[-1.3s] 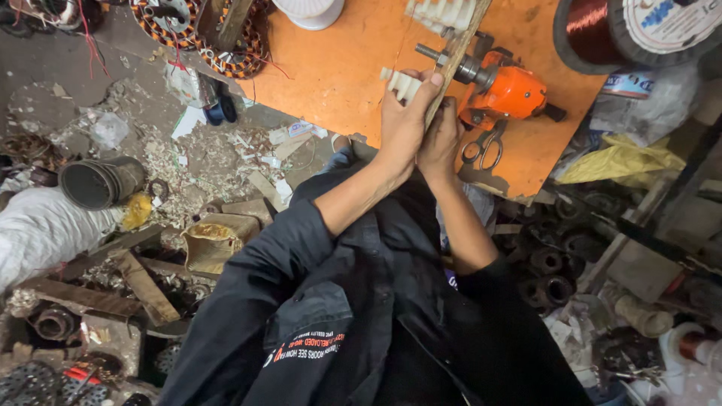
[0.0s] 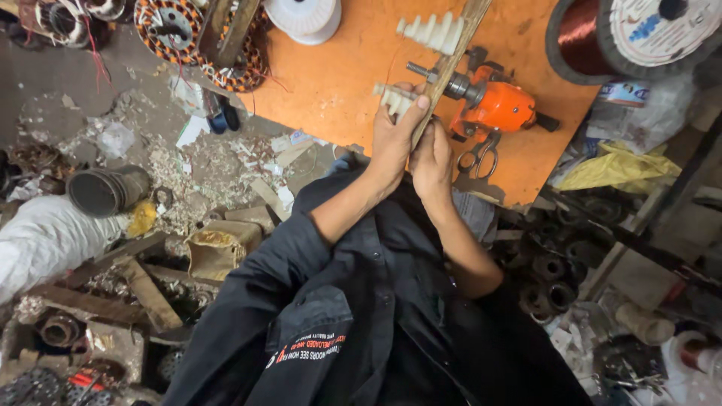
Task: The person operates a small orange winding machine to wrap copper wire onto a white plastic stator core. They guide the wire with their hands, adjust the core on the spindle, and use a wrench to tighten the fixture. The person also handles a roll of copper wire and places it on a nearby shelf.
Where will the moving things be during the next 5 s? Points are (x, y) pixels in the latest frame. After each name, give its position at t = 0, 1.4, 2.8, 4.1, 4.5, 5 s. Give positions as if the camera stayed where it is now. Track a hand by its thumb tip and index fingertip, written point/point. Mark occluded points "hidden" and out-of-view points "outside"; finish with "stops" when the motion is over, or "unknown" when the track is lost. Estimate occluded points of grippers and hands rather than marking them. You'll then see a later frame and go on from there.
wooden winding bar with white stepped cones: (447, 70) (444, 66) (443, 74) (445, 78) (447, 85) (442, 77)
left hand: (422, 100)/(413, 89) (420, 97)/(408, 92) (420, 99)/(413, 101) (426, 95)/(417, 95) (424, 104)/(415, 96) (396, 79)/(398, 66)
right hand: (430, 124)/(412, 119) (419, 122)/(418, 111) (420, 126)/(414, 118) (433, 121)/(420, 115) (436, 130)/(423, 116) (467, 127)/(466, 112)

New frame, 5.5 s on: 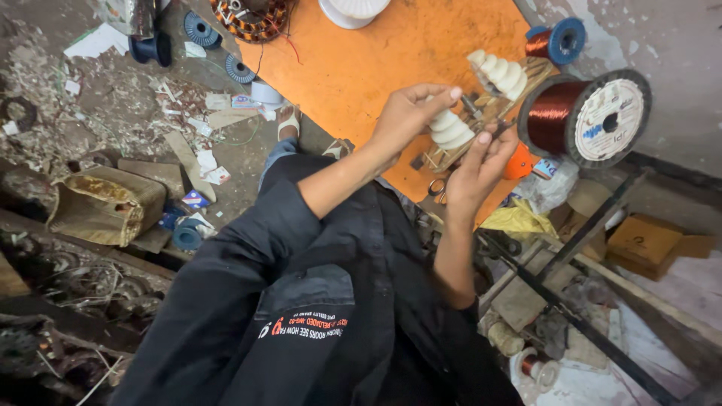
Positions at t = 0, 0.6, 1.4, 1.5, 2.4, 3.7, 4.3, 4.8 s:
left hand: (453, 94)/(455, 99) (466, 124)/(450, 98) (480, 128)/(462, 112) (481, 128)/(463, 114) (481, 128)/(453, 118) (481, 123)/(453, 113) (479, 123)/(463, 120) (475, 123)/(464, 127)
right hand: (487, 136)/(495, 123) (474, 167)/(461, 166) (456, 157)/(441, 163) (461, 154)/(444, 157) (452, 143)/(453, 123) (445, 119)/(447, 110) (459, 150)/(442, 149) (460, 145)/(439, 146)

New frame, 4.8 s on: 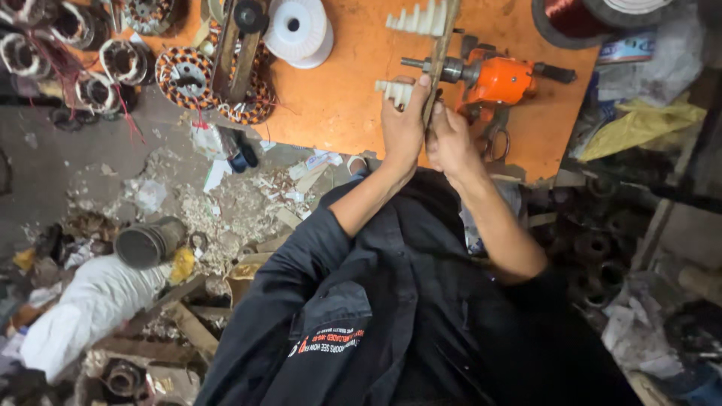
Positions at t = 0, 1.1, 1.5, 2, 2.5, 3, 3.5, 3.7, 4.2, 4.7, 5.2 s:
wooden winding bar with white stepped cones: (437, 65) (431, 50) (434, 36) (433, 41) (433, 58) (434, 51) (435, 47) (432, 45) (427, 37) (432, 35) (420, 54)
left hand: (418, 88)/(416, 96) (411, 84)/(402, 81) (410, 83)/(392, 69) (410, 76)/(395, 76) (406, 89)/(399, 70) (409, 88)/(397, 75) (408, 88)/(393, 76) (406, 85)/(392, 77) (406, 78)/(391, 78) (415, 63)/(384, 31) (383, 56)/(387, 46)
right hand: (434, 111)/(422, 123) (424, 100)/(419, 101) (427, 98)/(409, 102) (410, 108)/(416, 100) (431, 104)/(411, 111) (431, 101)/(423, 121) (432, 113)/(426, 127) (427, 103)/(418, 105) (411, 108)/(417, 104) (398, 110)/(402, 94) (468, 148)/(474, 138)

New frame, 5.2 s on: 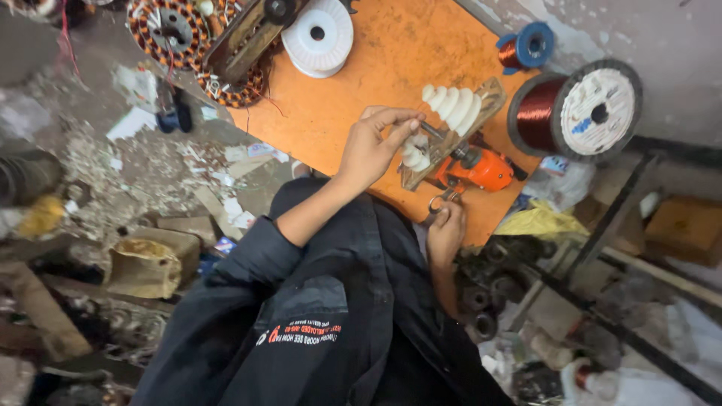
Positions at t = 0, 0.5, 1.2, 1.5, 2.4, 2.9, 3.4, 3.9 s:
metal scissors: (448, 200) (446, 198) (436, 209) (439, 190) (490, 226) (464, 193) (478, 199) (461, 201)
left hand: (413, 125)/(417, 116) (404, 142)/(408, 130) (392, 148)/(399, 142) (386, 151)/(394, 146) (306, 240)/(315, 239) outside (401, 272)/(412, 270) (272, 164)/(275, 155)
right hand: (435, 209)/(442, 202) (441, 201)/(465, 191) (421, 261)/(450, 219) (420, 234)/(447, 188) (472, 253)/(493, 233) (450, 219)/(470, 196) (463, 214)/(486, 190) (543, 205)/(543, 194)

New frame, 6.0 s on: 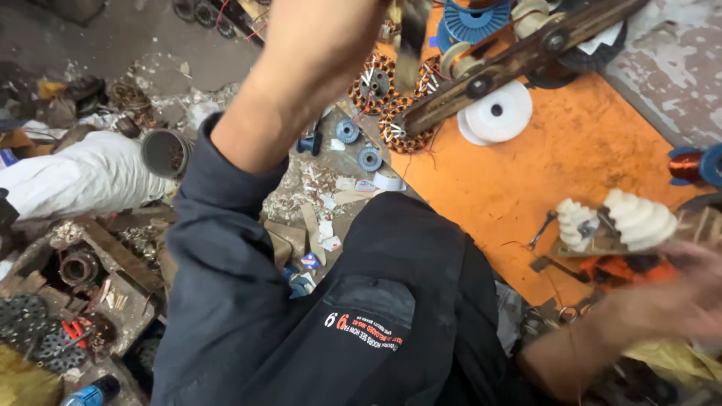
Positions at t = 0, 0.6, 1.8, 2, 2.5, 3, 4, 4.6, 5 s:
yellowish measuring tape: hidden (497, 178) (550, 290) (542, 283) (529, 280) (567, 239) (586, 248) (569, 242) (567, 239)

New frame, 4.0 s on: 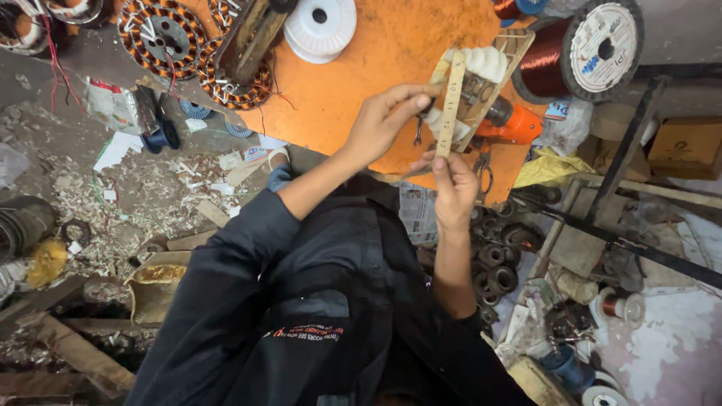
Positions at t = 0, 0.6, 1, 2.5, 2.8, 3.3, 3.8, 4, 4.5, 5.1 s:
yellowish measuring tape: (450, 104) (435, 106) (433, 104) (259, 84) (234, 59) (104, 2) outside outside hidden hidden
large spool of copper wire: (575, 54) (575, 54) (575, 54) (575, 54) (575, 54) (575, 54) (575, 54) (622, 51) (620, 53) (636, 97)
left hand: (425, 103)/(434, 95) (438, 77)/(430, 57) (434, 74)/(422, 61) (159, 31)/(175, 45) outside (107, 25)/outside (274, 124)/(257, 102) (338, 166)/(320, 145) (478, 199)/(468, 174) (620, 100)/(602, 107)
right hand: (439, 160)/(428, 156) (416, 162)/(410, 155) (412, 161)/(406, 156) (260, 161)/(251, 147) (210, 71)/(212, 38) (335, 163)/(327, 152) (589, 95)/(666, 59) (573, 69)/(641, 24) (616, 61)/(665, 22) (663, 96)/(682, 76)

